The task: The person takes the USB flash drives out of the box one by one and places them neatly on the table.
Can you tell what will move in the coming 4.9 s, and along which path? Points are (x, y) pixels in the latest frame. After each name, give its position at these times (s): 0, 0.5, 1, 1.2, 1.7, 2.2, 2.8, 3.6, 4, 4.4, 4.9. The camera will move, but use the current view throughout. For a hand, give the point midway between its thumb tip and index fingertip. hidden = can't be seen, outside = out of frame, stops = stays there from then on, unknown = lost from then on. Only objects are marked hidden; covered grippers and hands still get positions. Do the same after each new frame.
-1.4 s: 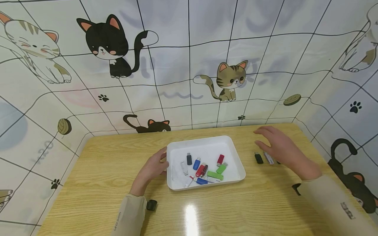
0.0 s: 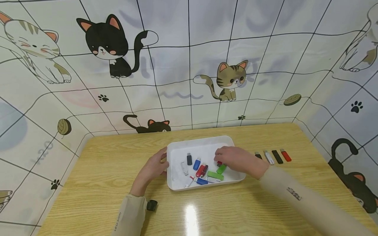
dark red USB flash drive: (219, 163) (218, 162) (218, 161) (218, 161) (218, 161) (217, 160) (223, 155) (249, 144) (265, 141) (278, 140) (287, 143)
right hand: (223, 162) (219, 164) (216, 161) (217, 162) (220, 163) (218, 162) (224, 159) (249, 148) (263, 144) (277, 142) (287, 144)

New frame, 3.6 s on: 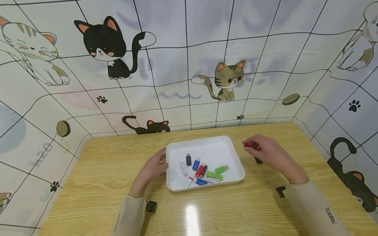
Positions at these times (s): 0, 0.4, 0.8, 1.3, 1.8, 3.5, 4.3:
dark red USB flash drive: (248, 144) (264, 141) (276, 140) (285, 142) (291, 146) (291, 152) hidden
right hand: (248, 148) (262, 144) (275, 142) (286, 143) (292, 147) (296, 152) (264, 142)

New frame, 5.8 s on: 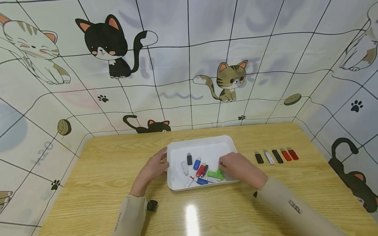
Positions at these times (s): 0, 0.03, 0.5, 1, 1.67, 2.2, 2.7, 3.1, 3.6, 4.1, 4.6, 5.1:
green USB flash drive: (220, 170) (220, 170) (221, 166) (222, 162) (225, 159) (237, 154) (255, 156) (264, 160) (267, 173) stops
right hand: (222, 168) (222, 168) (221, 163) (224, 165) (226, 161) (237, 157) (255, 158) (265, 162) (267, 170) (267, 172) (266, 169) (243, 159)

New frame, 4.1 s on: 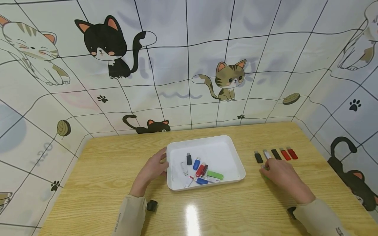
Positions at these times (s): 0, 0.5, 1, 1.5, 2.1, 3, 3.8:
long green USB flash drive: (216, 175) (216, 175) (216, 175) (216, 175) (215, 174) (213, 172) (215, 167)
right hand: (266, 172) (266, 168) (242, 158) (226, 163) (218, 172) stops

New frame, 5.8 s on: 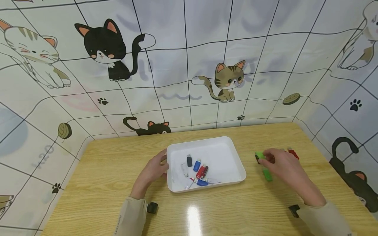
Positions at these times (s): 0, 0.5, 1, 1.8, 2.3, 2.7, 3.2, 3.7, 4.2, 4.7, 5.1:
long green USB flash drive: (260, 156) (271, 159) (275, 167) (276, 171) (277, 174) stops
white USB flash drive: (214, 181) (214, 181) (214, 181) (214, 181) (214, 181) (214, 181) (214, 181) (214, 181) (210, 179) (212, 174) (213, 173)
right hand: (263, 160) (274, 163) (279, 172) (279, 176) (268, 162) (244, 159) (222, 166) (214, 176) (213, 180) (215, 177) (214, 176)

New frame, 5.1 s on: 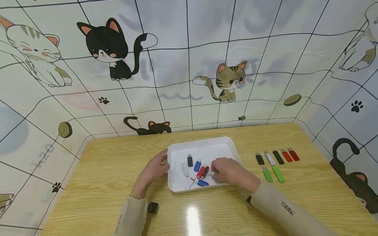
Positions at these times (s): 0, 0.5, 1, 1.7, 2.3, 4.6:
white USB flash drive: (213, 174) (216, 169) (224, 166) (242, 163) (260, 161) (290, 175)
right hand: (215, 176) (219, 171) (226, 168) (244, 166) (263, 164) (290, 167)

